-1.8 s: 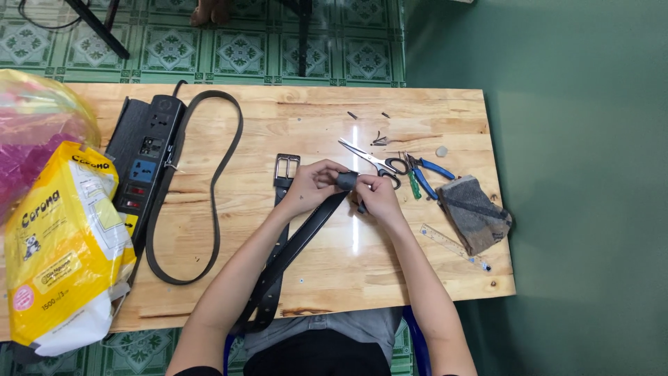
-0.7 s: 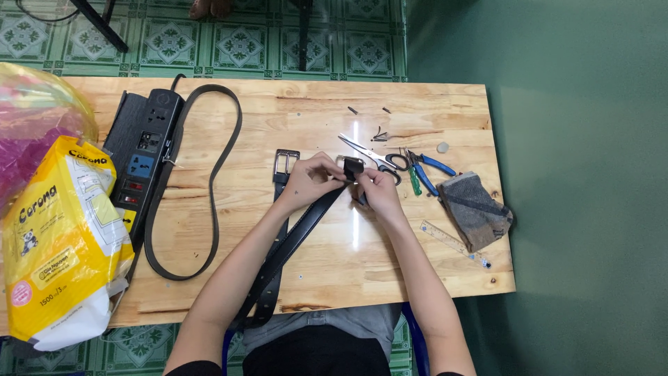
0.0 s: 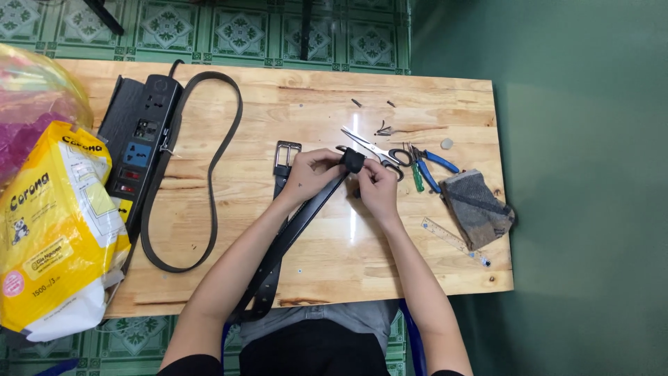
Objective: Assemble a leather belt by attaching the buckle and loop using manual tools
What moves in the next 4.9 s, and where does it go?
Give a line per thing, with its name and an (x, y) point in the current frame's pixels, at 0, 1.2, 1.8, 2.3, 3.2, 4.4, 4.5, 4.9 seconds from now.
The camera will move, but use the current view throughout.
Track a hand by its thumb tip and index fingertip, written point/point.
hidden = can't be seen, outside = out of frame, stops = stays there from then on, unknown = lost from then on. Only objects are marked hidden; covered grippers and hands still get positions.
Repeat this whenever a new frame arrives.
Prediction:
metal buckle with black leather tab: (351, 159) (349, 156) (350, 157) (349, 157) (336, 147) (336, 143) stops
left hand: (345, 167)/(348, 159) (343, 166)/(340, 150) (343, 164)/(341, 151) (338, 160)/(342, 151) (333, 154)/(336, 130) (341, 158)/(335, 133) (340, 156)/(335, 134) (343, 161)/(335, 139)

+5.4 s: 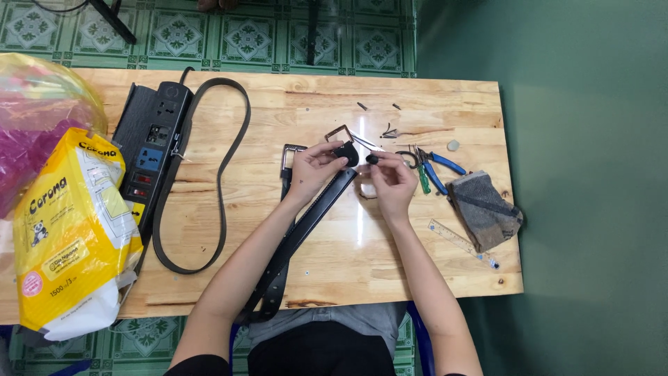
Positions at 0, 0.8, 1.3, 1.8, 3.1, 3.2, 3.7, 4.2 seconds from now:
metal buckle with black leather tab: (343, 145) (344, 148) (345, 148) (346, 145) (341, 155) (342, 157) (350, 160) (355, 159)
small black belt loop: (372, 159) (355, 160) (356, 156) (355, 158) (353, 152) (353, 153) (357, 160) hidden
left hand: (347, 161)/(342, 142) (346, 162)/(342, 144) (347, 162)/(340, 146) (342, 157)/(347, 149) (353, 168)/(342, 134) (352, 172)/(344, 142) (354, 176)/(350, 146) (357, 175)/(356, 154)
right hand: (370, 165)/(374, 167) (359, 170)/(358, 172) (351, 171)/(357, 165) (350, 171)/(363, 158) (355, 167)/(364, 151) (363, 164)/(367, 151) (367, 162)/(373, 148) (361, 167)/(368, 153)

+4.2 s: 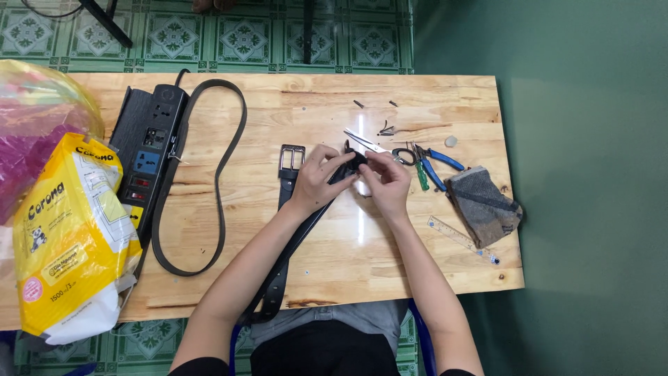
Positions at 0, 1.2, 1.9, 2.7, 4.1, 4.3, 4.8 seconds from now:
black leather belt strap: (289, 244) (290, 245) (290, 245) (290, 245) (286, 243) (303, 253) (315, 258)
metal buckle with black leather tab: (352, 158) (353, 158) (356, 157) (351, 160) (330, 143) (327, 142) (330, 147)
left hand: (354, 173)/(353, 152) (350, 174)/(351, 159) (346, 166)/(350, 160) (343, 162)/(345, 137) (328, 145)/(330, 131) (326, 144)/(329, 130) (329, 148)/(332, 136)
right hand: (358, 166)/(365, 151) (352, 170)/(356, 159) (352, 169)/(359, 158) (353, 169)/(358, 154) (337, 183)/(345, 167) (362, 166)/(369, 147) (347, 170)/(361, 158)

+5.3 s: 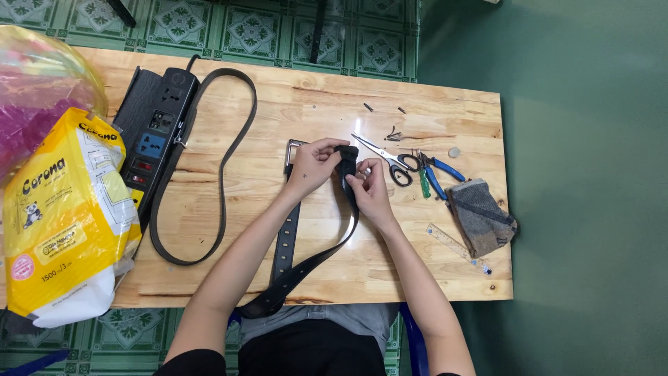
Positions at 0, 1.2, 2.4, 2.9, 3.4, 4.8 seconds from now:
black leather belt strap: (316, 258) (314, 262) (310, 262) (312, 262) (299, 250) (291, 259)
left hand: (340, 153)/(347, 142) (340, 155)/(347, 142) (344, 172)/(349, 146) (345, 170)/(349, 145) (347, 173)/(343, 147) (350, 174)/(348, 138)

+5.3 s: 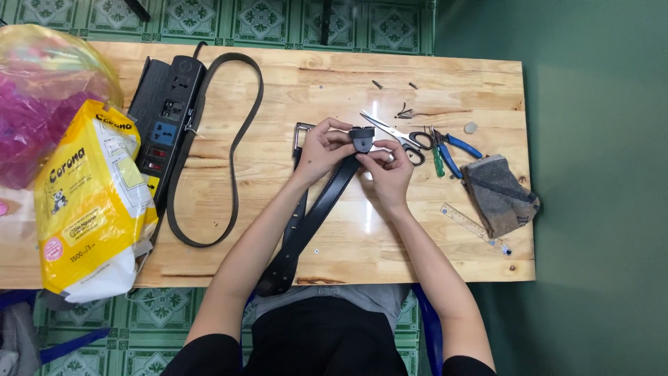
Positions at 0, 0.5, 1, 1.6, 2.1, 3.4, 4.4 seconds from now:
right hand: (359, 155)/(375, 144) (365, 152)/(374, 141) (365, 151)/(373, 144) (365, 156)/(362, 159) stops

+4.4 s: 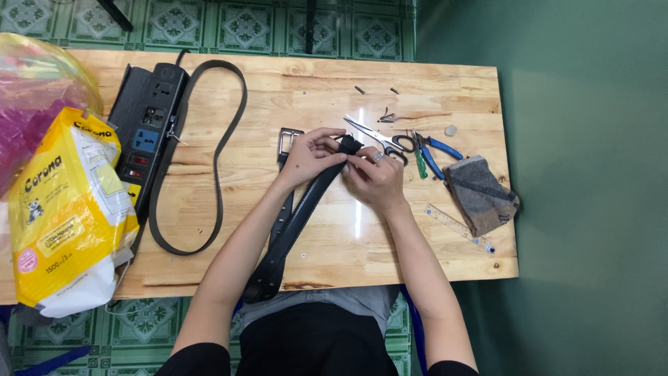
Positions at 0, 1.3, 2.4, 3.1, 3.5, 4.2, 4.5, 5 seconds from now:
black leather belt strap: (289, 233) (300, 225) (297, 228) (296, 229) (297, 230) (289, 214) (285, 220) (287, 211)
metal buckle with black leather tab: (349, 145) (350, 147) (351, 149) (353, 150) (350, 149) (323, 129) (322, 130) (324, 119)
small black belt loop: (352, 143) (354, 144) (355, 146) (356, 148) (353, 147) (326, 126) (324, 127) (326, 116)
small green screwdriver: (420, 162) (420, 162) (420, 162) (420, 162) (420, 162) (420, 162) (419, 156) (418, 147)
left hand: (345, 159)/(344, 129) (346, 157)/(351, 147) (348, 163)/(337, 147) (347, 164)/(348, 154) (347, 164)/(350, 154) (324, 140)/(327, 133) (323, 142)/(325, 135) (325, 131)/(326, 122)
right hand: (348, 159)/(348, 161) (398, 159)/(397, 158) (352, 159)/(347, 156) (352, 158)/(364, 161) (350, 158)/(360, 160) (420, 147)/(424, 141) (412, 148)/(419, 145) (417, 145)/(422, 144)

